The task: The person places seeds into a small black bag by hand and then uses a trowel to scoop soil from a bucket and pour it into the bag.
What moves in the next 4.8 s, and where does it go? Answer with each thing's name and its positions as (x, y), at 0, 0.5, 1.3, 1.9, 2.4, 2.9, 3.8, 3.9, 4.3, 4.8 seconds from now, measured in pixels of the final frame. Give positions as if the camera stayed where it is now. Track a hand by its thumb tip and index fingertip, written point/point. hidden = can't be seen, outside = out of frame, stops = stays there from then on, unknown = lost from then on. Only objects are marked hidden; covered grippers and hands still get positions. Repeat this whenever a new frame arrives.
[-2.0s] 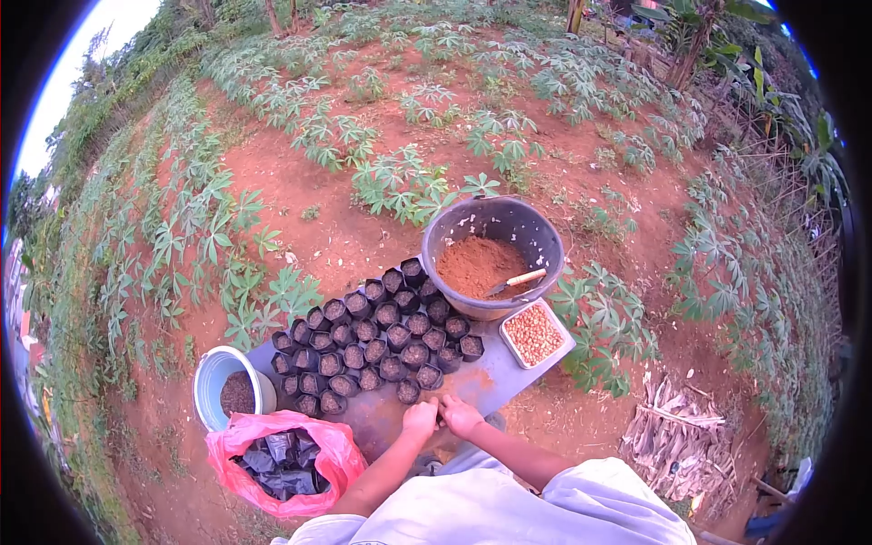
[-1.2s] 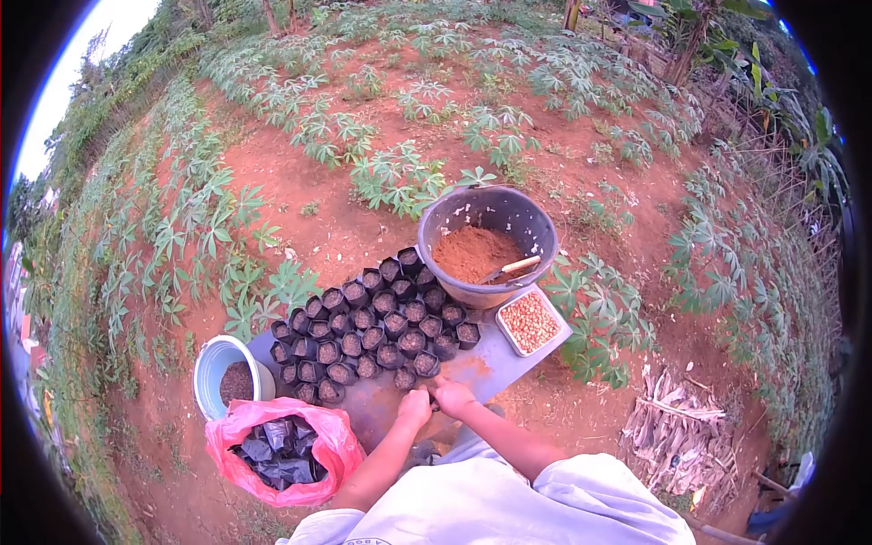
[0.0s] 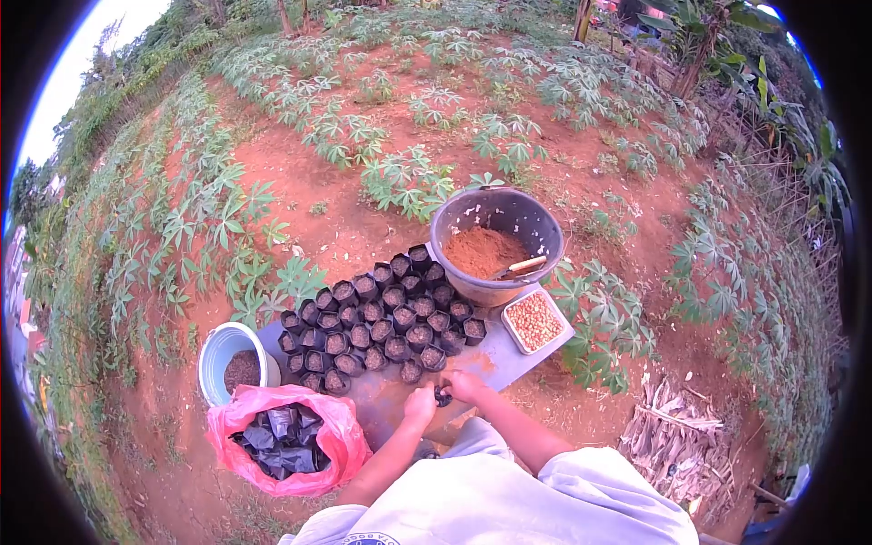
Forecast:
left hand: (432, 396)/(429, 392) (433, 398)/(428, 392) (433, 398)/(429, 389) (431, 395)/(428, 389) (432, 397)/(428, 391) (432, 406)/(431, 397) (441, 414)/(429, 391) (440, 414)/(428, 392) (445, 413)/(430, 393) (449, 401)/(442, 395)
right hand: (443, 391)/(442, 383) (438, 398)/(440, 385) (447, 392)/(443, 383) (437, 391)/(441, 386) (438, 388)/(441, 377) (450, 406)/(445, 392) (456, 411)/(446, 388) (454, 409)/(445, 387) (458, 404)/(447, 384) (462, 397)/(455, 389)

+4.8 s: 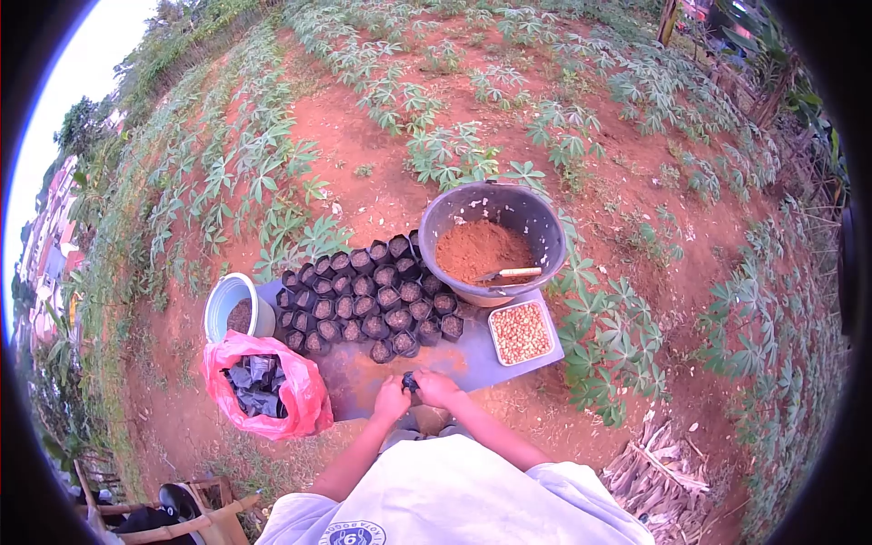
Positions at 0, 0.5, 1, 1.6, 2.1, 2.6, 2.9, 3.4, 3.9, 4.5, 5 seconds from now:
small black planting bag: (409, 383) (434, 380) (443, 384) (450, 381) (449, 383) (453, 381) (455, 383) (461, 382) (456, 382) stops
left hand: (405, 390)/(402, 382) (431, 382)/(430, 372) (440, 385)/(439, 372) (448, 389)/(441, 373) (442, 386)/(437, 379) (448, 384)/(439, 375) (448, 382)/(442, 374) (449, 381)/(446, 380) (452, 378)/(446, 378) (448, 378)/(443, 378) (445, 381)/(440, 381)
right hand: (419, 390)/(416, 380) (441, 386)/(440, 373) (450, 384)/(451, 376) (459, 384)/(456, 377) (454, 384)/(457, 378) (462, 381)/(463, 376) (463, 381)/(464, 374) (472, 373)/(473, 369) (467, 384)/(457, 371) (462, 386)/(459, 380) (460, 391)/(460, 388)

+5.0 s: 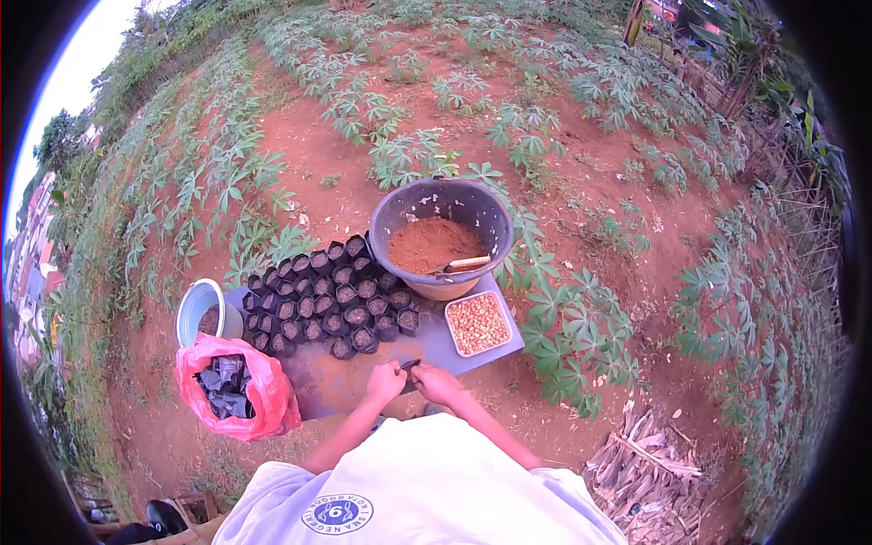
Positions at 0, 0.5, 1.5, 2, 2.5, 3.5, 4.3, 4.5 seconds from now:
small black planting bag: (409, 376) (407, 375) (419, 368) (414, 361) (418, 361) (426, 366) (425, 360) (425, 358)
left hand: (403, 373)/(398, 373) (403, 376)/(395, 374) (411, 369)/(403, 375) (415, 361)/(411, 348) (420, 361)/(414, 348) (417, 364)/(420, 351) (415, 359)/(415, 346) (416, 356)/(415, 343)
right hand: (418, 382)/(418, 379) (414, 385)/(416, 381) (427, 362)/(436, 362) (421, 357)/(430, 356) (431, 358)/(439, 356) (434, 362)/(439, 356) (438, 358)/(441, 353) (438, 356)/(441, 349)

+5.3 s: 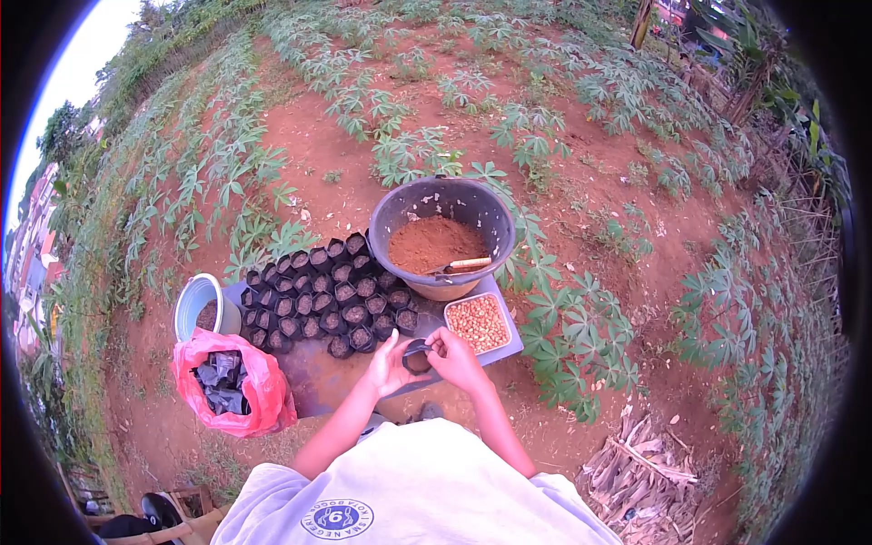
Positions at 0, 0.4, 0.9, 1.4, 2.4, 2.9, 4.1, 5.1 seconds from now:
small black planting bag: (417, 357) (407, 351) (366, 359) (365, 371) (423, 353) (433, 347) (440, 349) (432, 342)
left hand: (396, 329)/(426, 340) (394, 330)/(416, 337) (360, 339)/(380, 347) (352, 351)/(370, 359) (406, 338)/(425, 342) (417, 333)/(437, 335) (422, 335)/(442, 337) (417, 327)/(435, 329)
right hand: (429, 354)/(430, 346) (415, 348)/(417, 334) (375, 347)/(374, 342) (405, 368)/(390, 352) (476, 327)/(476, 299) (469, 345)/(465, 321) (478, 324)/(468, 317) (474, 318)/(468, 312)

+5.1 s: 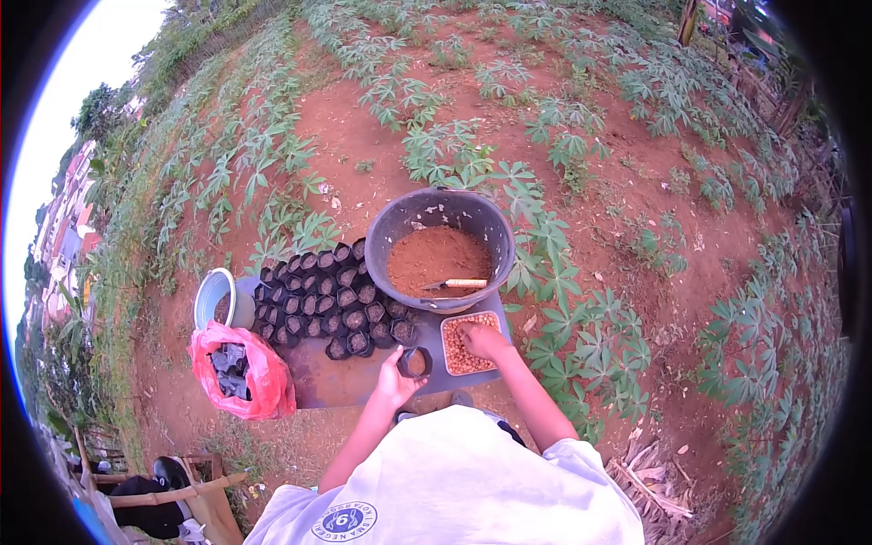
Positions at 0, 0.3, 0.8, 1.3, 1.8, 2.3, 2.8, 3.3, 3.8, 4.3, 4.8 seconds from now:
pinch of corn seeds: hidden hidden hidden hidden hidden (454, 348) (443, 356) (432, 363) (422, 370) stops
left hand: (400, 346)/(419, 350) (394, 336)/(413, 341) (394, 333)/(413, 341) (400, 347)/(419, 351) (416, 353)/(436, 357) (415, 349)/(434, 352) (407, 346)/(426, 348) (398, 345)/(420, 349) (407, 352)/(428, 352) (409, 352)/(431, 351) (408, 359)/(430, 356)
right hand: (467, 338)/(463, 331) (474, 342)/(461, 328) (477, 344)/(464, 329) (477, 345)/(468, 336) (471, 345)/(473, 342) (455, 348)/(457, 347) (430, 362)/(427, 354) (456, 348)/(455, 338) (486, 358)/(485, 349) (483, 366)/(482, 360) (474, 371)/(473, 362)

